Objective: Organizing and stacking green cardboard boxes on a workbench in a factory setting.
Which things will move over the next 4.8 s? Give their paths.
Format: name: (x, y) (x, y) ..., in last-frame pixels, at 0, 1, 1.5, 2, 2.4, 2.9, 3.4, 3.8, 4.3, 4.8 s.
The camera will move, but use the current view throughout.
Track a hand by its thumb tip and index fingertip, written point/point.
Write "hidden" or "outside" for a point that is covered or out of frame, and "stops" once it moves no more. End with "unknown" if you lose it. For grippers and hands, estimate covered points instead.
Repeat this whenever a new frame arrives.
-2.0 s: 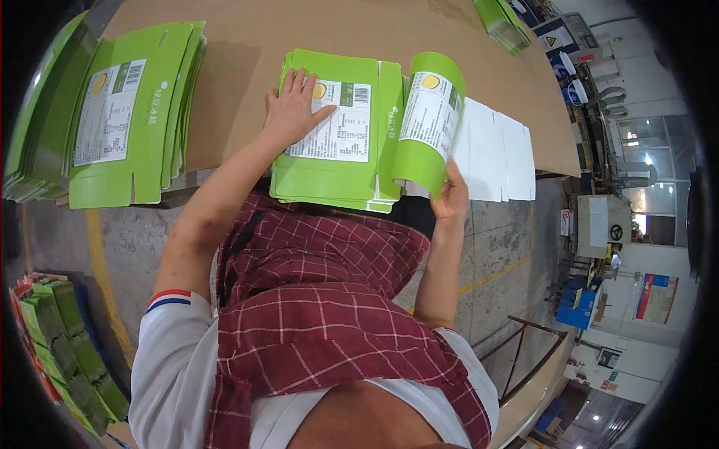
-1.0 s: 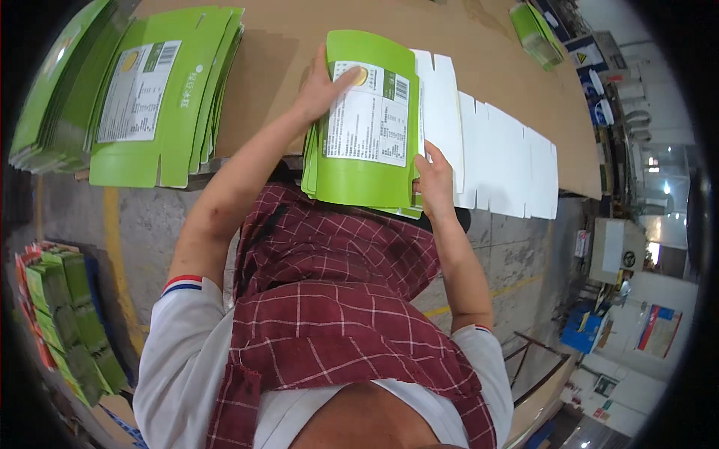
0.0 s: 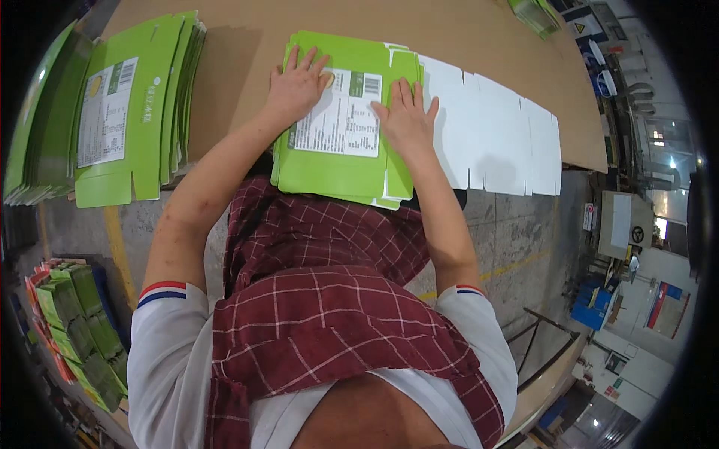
flat green cardboard box: (477, 129) (498, 147) (507, 149) (418, 98) (344, 117) (342, 119) (349, 118) (349, 118) (349, 118) hidden
flat green cardboard box: hidden hidden hidden (519, 142) (519, 142) (519, 142) (519, 142) (514, 142) (493, 130) (399, 116)
left hand: (326, 76)/(323, 56) (318, 73)/(314, 54) (319, 72)/(315, 55) (328, 71)/(320, 52) (326, 71)/(311, 47) (325, 75)/(312, 52) (318, 75)/(305, 51) (314, 70)/(302, 49) (317, 68)/(304, 47) (305, 79)/(299, 56)
right hand: (376, 104)/(399, 82) (466, 189)/(455, 191) (440, 167)/(454, 145) (457, 152)/(477, 119) (399, 159)/(398, 146) (380, 82)/(395, 60) (474, 158)/(496, 144) (469, 161)/(472, 154) (429, 125)/(428, 116) (295, 167)/(284, 140)

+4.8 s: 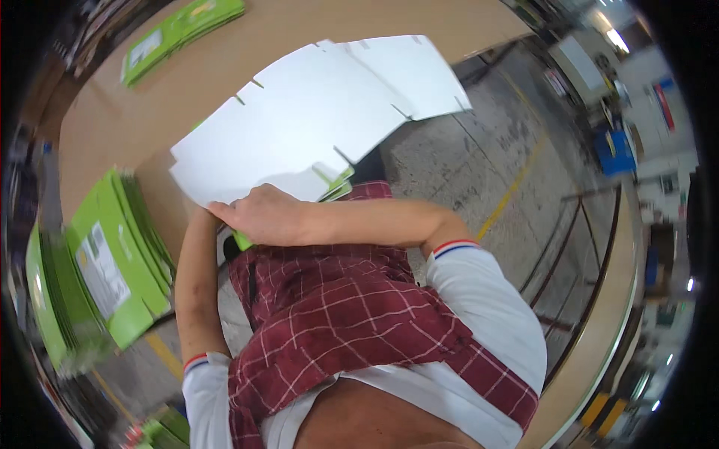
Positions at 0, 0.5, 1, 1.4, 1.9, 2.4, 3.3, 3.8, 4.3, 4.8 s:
flat green cardboard box: (286, 129) (255, 149) (275, 161) (281, 162) (272, 155) (266, 156) (266, 156) hidden hidden hidden
flat green cardboard box: (416, 73) (416, 73) (416, 73) (416, 73) (416, 73) (369, 73) (327, 73) (261, 149) (276, 151) (266, 159)
left hand: (225, 152)/(209, 139) (196, 144)/(205, 139) (240, 147)/(217, 132) (243, 154)/(219, 138) (237, 143)/(214, 128) (232, 147)/(211, 135) (238, 142)/(216, 131) (215, 136)/(201, 127) (237, 151)/(215, 140) (238, 153)/(215, 140)
right hand: (242, 219)/(223, 206) (313, 164)/(304, 159) (322, 189)/(312, 187) (335, 99)/(309, 109) (308, 200)/(307, 165) (406, 108)/(400, 112) (387, 92)/(371, 70) (302, 161)/(297, 147) (327, 97)/(320, 98) (316, 196)/(312, 160)

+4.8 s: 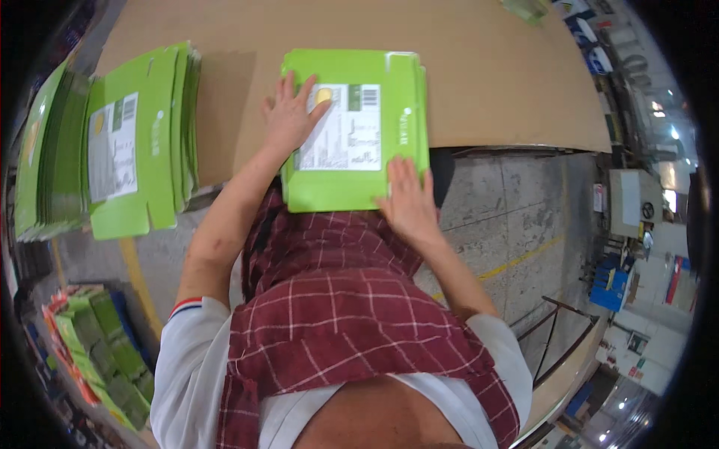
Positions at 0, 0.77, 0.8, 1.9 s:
stack of folded green boxes: (355, 132) (357, 141) (357, 142) (366, 95)
flat green cardboard box: (353, 129) (349, 149) (347, 152) (367, 92)
left hand: (326, 105)/(309, 78) (321, 108)/(290, 89) (321, 109)/(298, 90) (335, 95)/(330, 92)
right hand: (379, 193)/(395, 159) (398, 199)/(398, 170) (398, 200)/(400, 169) (409, 125)/(430, 103)

